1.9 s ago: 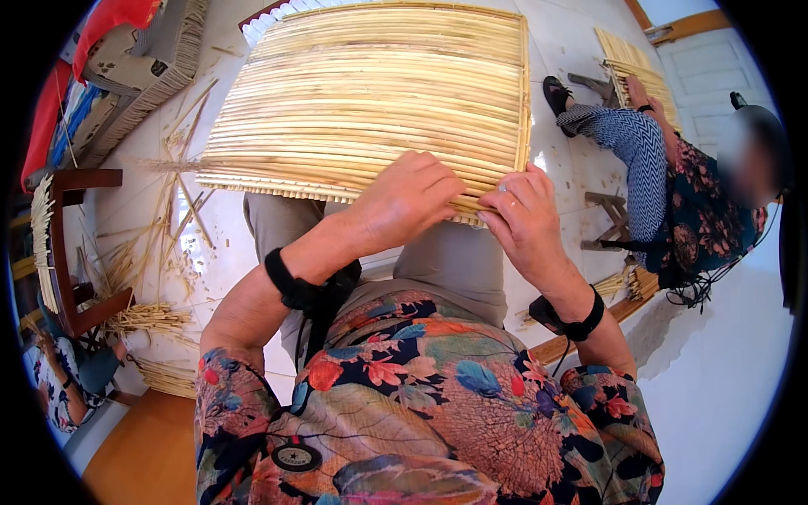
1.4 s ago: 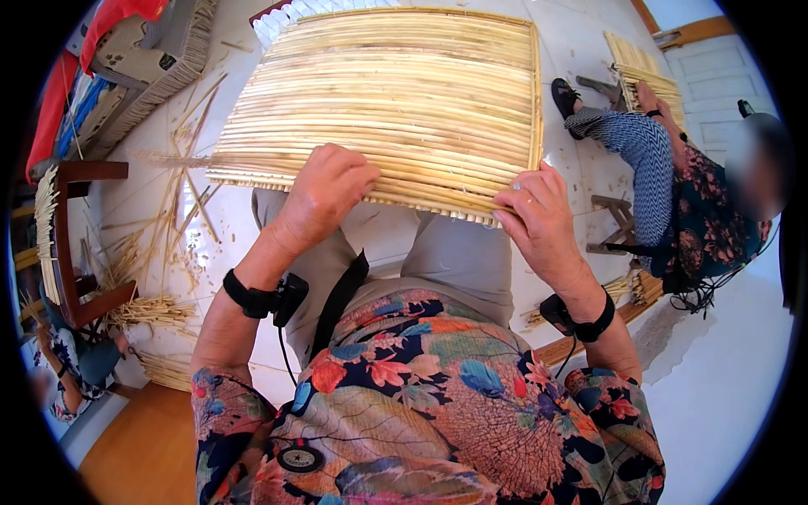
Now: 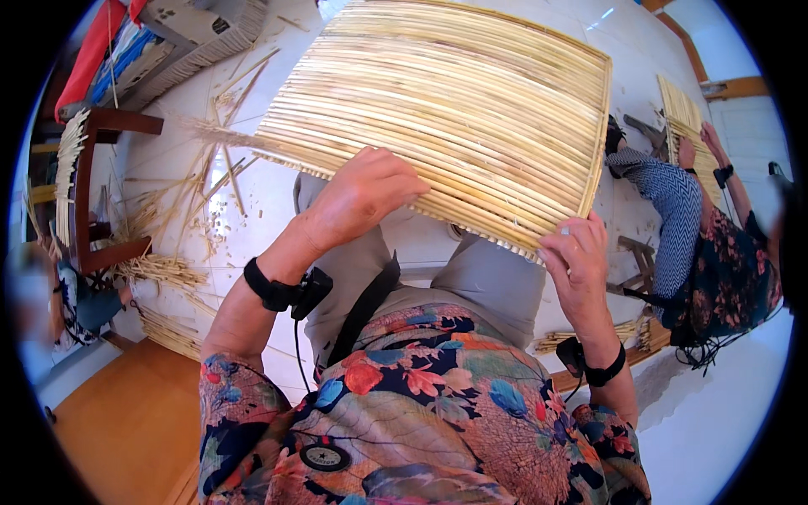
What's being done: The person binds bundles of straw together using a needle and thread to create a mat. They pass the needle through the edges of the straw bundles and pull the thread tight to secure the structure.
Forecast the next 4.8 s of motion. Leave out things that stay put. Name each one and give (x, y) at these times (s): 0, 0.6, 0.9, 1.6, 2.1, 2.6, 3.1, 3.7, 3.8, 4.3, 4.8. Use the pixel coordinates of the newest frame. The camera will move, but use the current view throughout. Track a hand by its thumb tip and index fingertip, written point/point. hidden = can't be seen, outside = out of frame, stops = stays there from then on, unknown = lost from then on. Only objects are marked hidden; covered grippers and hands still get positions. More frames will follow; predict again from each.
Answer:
straw mat: (448, 120) (439, 117) (437, 117) (441, 112) (449, 108) (454, 101) (465, 95) (478, 121) stops
left hand: (408, 200)/(420, 189) (335, 176)/(346, 162) (334, 174)/(344, 163) (341, 173)/(351, 156) (483, 235)/(511, 206) (488, 246)/(518, 227) (486, 242)/(514, 225) (490, 228)/(522, 213) (491, 229)/(523, 213) (490, 230)/(525, 214) (497, 241)/(526, 225)
right hand: (541, 253)/(546, 242) (554, 252)/(557, 242) (553, 253)/(556, 243) (550, 253)/(556, 242) (537, 248)/(543, 239) (531, 247)/(537, 238) (523, 248)/(531, 236) (598, 222)/(581, 209) (589, 219)/(581, 201) (550, 253)/(562, 230) (554, 260)/(565, 248)

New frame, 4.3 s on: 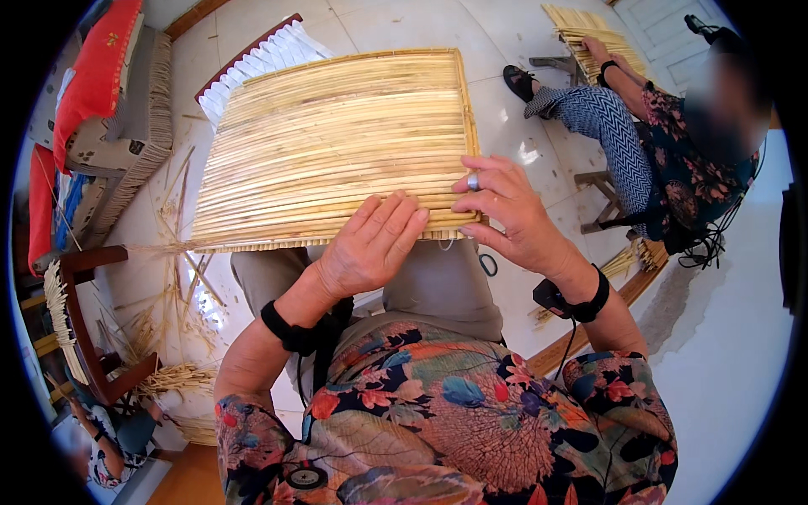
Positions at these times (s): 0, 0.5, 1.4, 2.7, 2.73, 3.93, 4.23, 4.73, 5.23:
straw mat: (341, 149) (342, 151) (346, 143) (308, 91) (303, 88) (293, 68) (297, 67) (306, 70) (322, 84)
needle with white thread: (446, 245) (446, 245) (446, 245) (474, 121) (475, 113) (469, 77) (466, 69) (467, 88) (475, 118)
left hand: (399, 237)/(420, 209) (409, 244)/(425, 218) (396, 236)/(418, 209) (354, 123)/(379, 64) (355, 117)/(380, 57) (343, 106)/(379, 44) (345, 106)/(382, 39) (347, 125)/(384, 60) (348, 146)/(385, 88)
right hand: (463, 232)/(462, 205) (471, 237)/(473, 221) (460, 238)/(449, 207) (460, 179)/(452, 133) (467, 172)/(456, 131) (466, 115)/(455, 94) (467, 109)/(459, 88) (473, 124)/(465, 114) (472, 148)/(463, 134)

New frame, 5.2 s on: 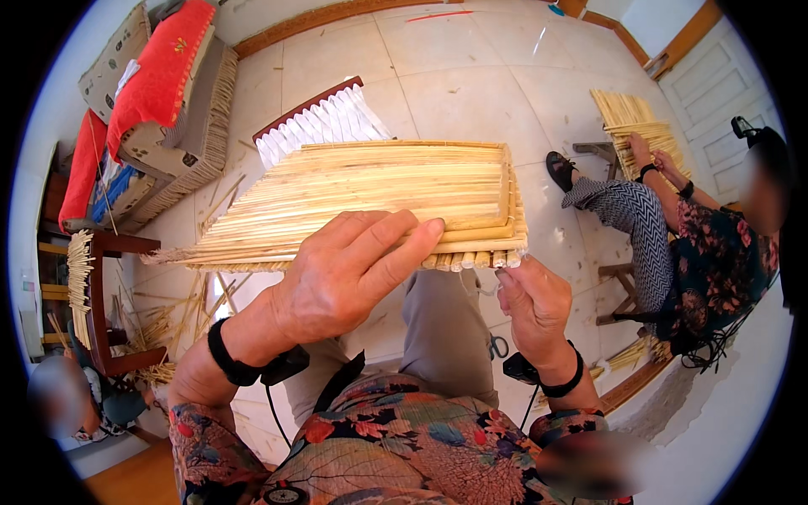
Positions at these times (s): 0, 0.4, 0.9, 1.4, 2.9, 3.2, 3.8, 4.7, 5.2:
straw mat: (376, 202) (375, 207) (383, 212) (391, 235) (373, 186) (373, 184) (379, 181) (386, 188) (392, 183)
needle with white thread: (500, 271) (494, 287) hidden hidden (498, 239) (499, 239) (499, 243) (506, 255) hidden
left hand: (392, 259)/(430, 224) (392, 269)/(427, 236) (399, 289)/(431, 253) (414, 324)/(445, 297) (396, 235)/(432, 192) (396, 233)/(434, 190) (397, 236)/(445, 198) (404, 245)/(453, 209) (408, 246)/(453, 210)
right hand: (497, 274)/(493, 261) (493, 281)/(488, 272) (492, 287)/(496, 278) (492, 317)/(493, 301) (492, 242)/(496, 229) (493, 244)/(496, 229) (488, 250)/(494, 238) (507, 261)/(502, 249) (500, 254)/(502, 248)

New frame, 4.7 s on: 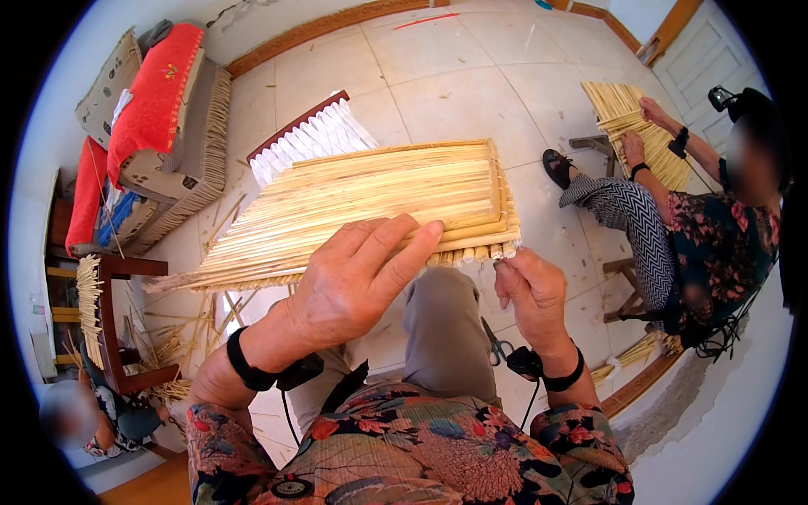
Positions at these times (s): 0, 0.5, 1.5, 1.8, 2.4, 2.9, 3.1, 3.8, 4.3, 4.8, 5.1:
left hand: (389, 260)/(431, 223) (393, 260)/(431, 224) (395, 265)/(429, 230) (399, 262)/(430, 227) (401, 265)/(431, 232) (405, 269)/(435, 234) (403, 270)/(431, 237) (411, 284)/(436, 252) (411, 284)/(439, 255) (404, 275)/(432, 237) (395, 273)/(421, 236)
right hand: (496, 269)/(490, 257) (489, 262)/(490, 256) (489, 260)/(486, 260) (487, 259)/(481, 246) (490, 262)/(496, 251) (490, 268)/(495, 257) (483, 271)/(492, 261) (485, 276)/(491, 268) (486, 283)/(486, 273) (480, 267)/(488, 257) (479, 264)/(483, 261)

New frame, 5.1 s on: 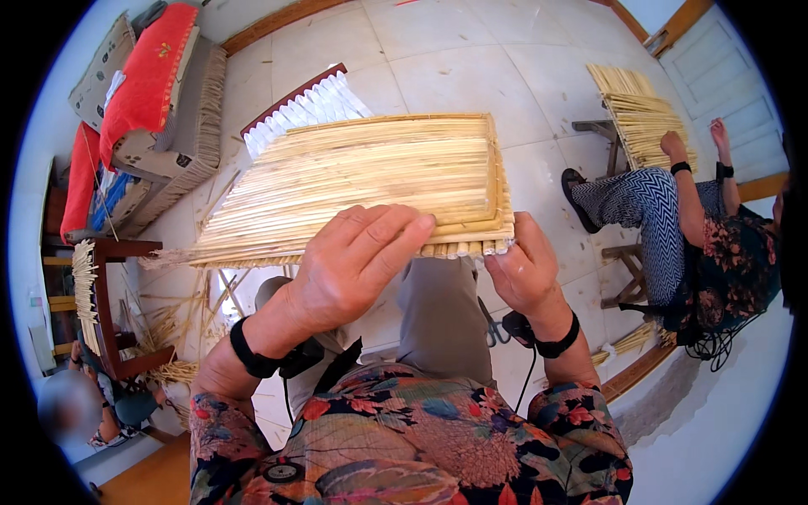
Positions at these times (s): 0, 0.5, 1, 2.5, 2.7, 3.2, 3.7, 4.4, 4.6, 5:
straw mat: (366, 181) (368, 181) (364, 182) (373, 192) (374, 190) (380, 190) (382, 200) stops
left hand: (392, 252)/(422, 213) (397, 251)/(429, 213) (396, 248)/(424, 218) (404, 271)/(429, 241) (404, 270)/(429, 241) (410, 268)/(435, 242) (419, 282)/(441, 258) (418, 288)/(441, 264) (416, 292)/(438, 270) (417, 295)/(439, 274)
right hand: (482, 244)/(488, 242) (481, 244)/(487, 235) (481, 252)/(484, 241) (489, 270)/(481, 252) (488, 269)/(480, 253) (484, 266)/(492, 254) (489, 276)/(498, 263) (499, 264)/(487, 239) (499, 270)/(482, 245) (492, 268)/(476, 250)

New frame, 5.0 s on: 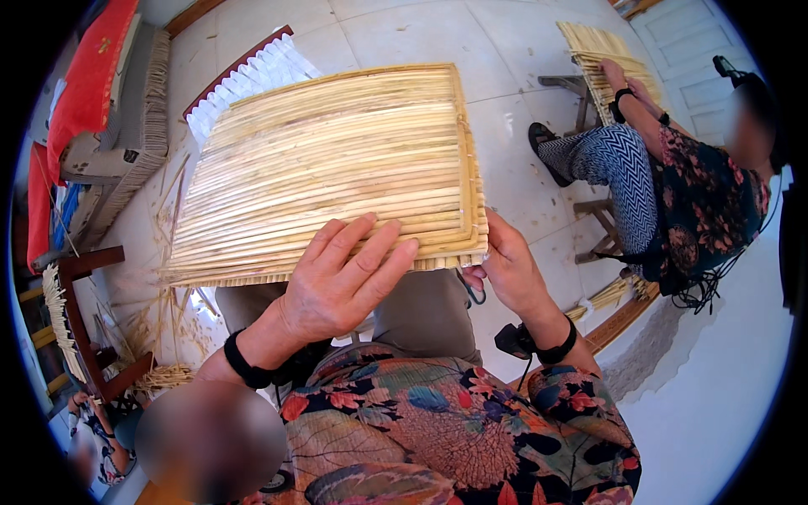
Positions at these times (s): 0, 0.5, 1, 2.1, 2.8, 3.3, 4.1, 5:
straw mat: (335, 170) (329, 174) (307, 192) (272, 215) (277, 213) (282, 206) (293, 198) (304, 195)
needle with white thread: hidden hidden (438, 249) (576, 67) (425, 252) (425, 276) (408, 255) (422, 254)
left hand: (383, 267)/(405, 242) (385, 265)/(406, 239) (378, 276)/(401, 250) (364, 277)/(382, 260) (378, 289)/(386, 265) (389, 281)/(391, 269) (411, 283)/(414, 275) (417, 277)/(424, 269)
right hand: (464, 229)/(444, 210) (467, 228)/(440, 212) (444, 261)/(439, 250) outside (434, 255)/(419, 248) (427, 279)/(438, 273) (388, 263)/(418, 285) (403, 258)/(421, 285)

